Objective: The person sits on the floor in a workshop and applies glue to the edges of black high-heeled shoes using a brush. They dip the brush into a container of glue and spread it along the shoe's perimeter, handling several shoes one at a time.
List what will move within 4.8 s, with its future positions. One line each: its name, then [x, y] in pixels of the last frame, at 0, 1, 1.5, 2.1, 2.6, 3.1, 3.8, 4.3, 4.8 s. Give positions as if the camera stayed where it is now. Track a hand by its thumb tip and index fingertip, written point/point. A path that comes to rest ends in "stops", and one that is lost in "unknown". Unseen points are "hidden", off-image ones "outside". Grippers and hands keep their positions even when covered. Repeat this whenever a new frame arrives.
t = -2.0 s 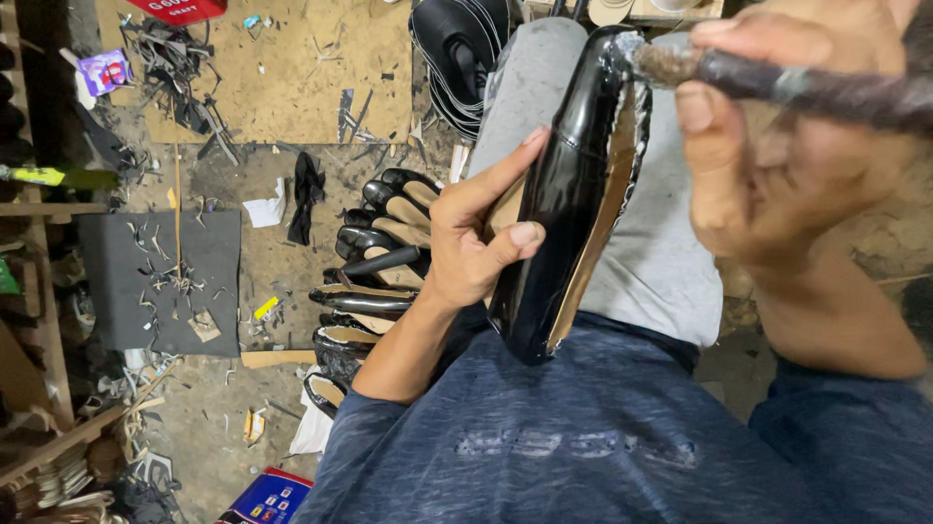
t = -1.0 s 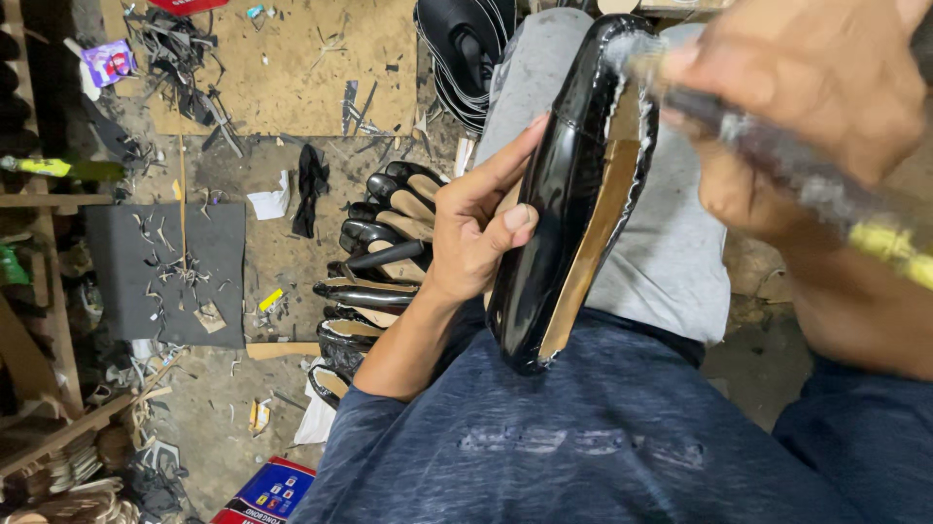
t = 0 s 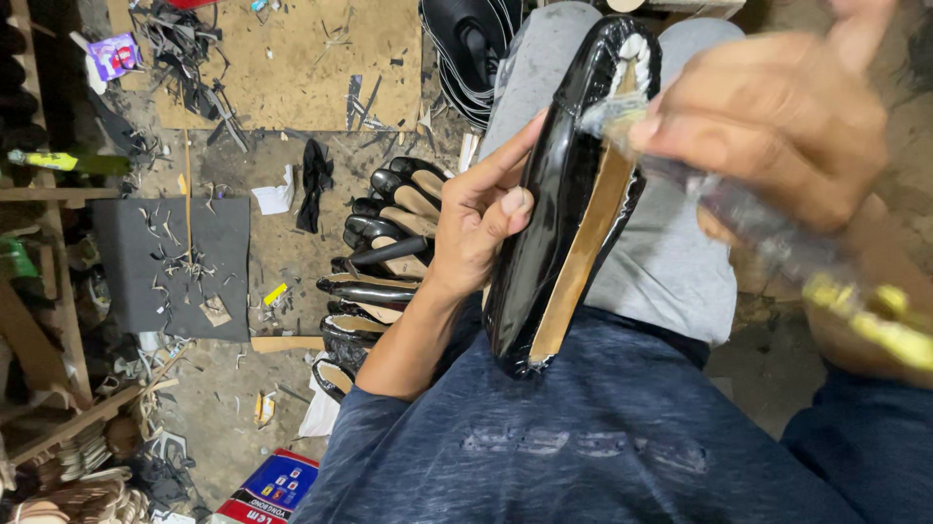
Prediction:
glossy black shoe with tan underside: [574, 195] [551, 172] [531, 142] [581, 136] [590, 163] [580, 163] [576, 167] stops
glue brush with dark, yellow-tipped handle: [765, 233] hidden hidden [852, 9] [854, 85] [822, 60] [768, 187] [749, 212] [742, 200]
left hand: [527, 201]/[542, 125] [487, 163]/[524, 104] [465, 146]/[506, 96] [534, 157]/[547, 81] [545, 195]/[558, 107] [538, 192]/[549, 108] [525, 183]/[548, 105] [528, 178]/[548, 106] [519, 182]/[548, 110]

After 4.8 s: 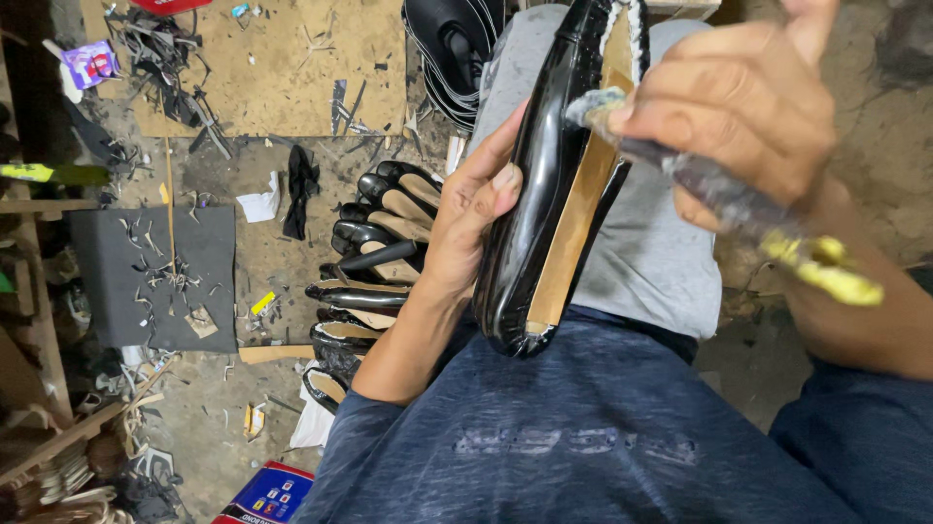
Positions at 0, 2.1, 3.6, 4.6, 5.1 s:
glossy black shoe with tan underside: [563, 169] [555, 115] [583, 93] [564, 95] [554, 86]
glue brush with dark, yellow-tipped handle: [726, 195] outside [818, 11] [757, 180] [733, 224]
left hand: [507, 182]/[534, 111] [502, 144]/[535, 104] [531, 144]/[541, 60] [506, 136]/[518, 63] [507, 130]/[509, 56]
right hand: [641, 210]/[627, 123] outside [672, 44]/[674, 6] [616, 153]/[626, 129] [594, 186]/[604, 160]

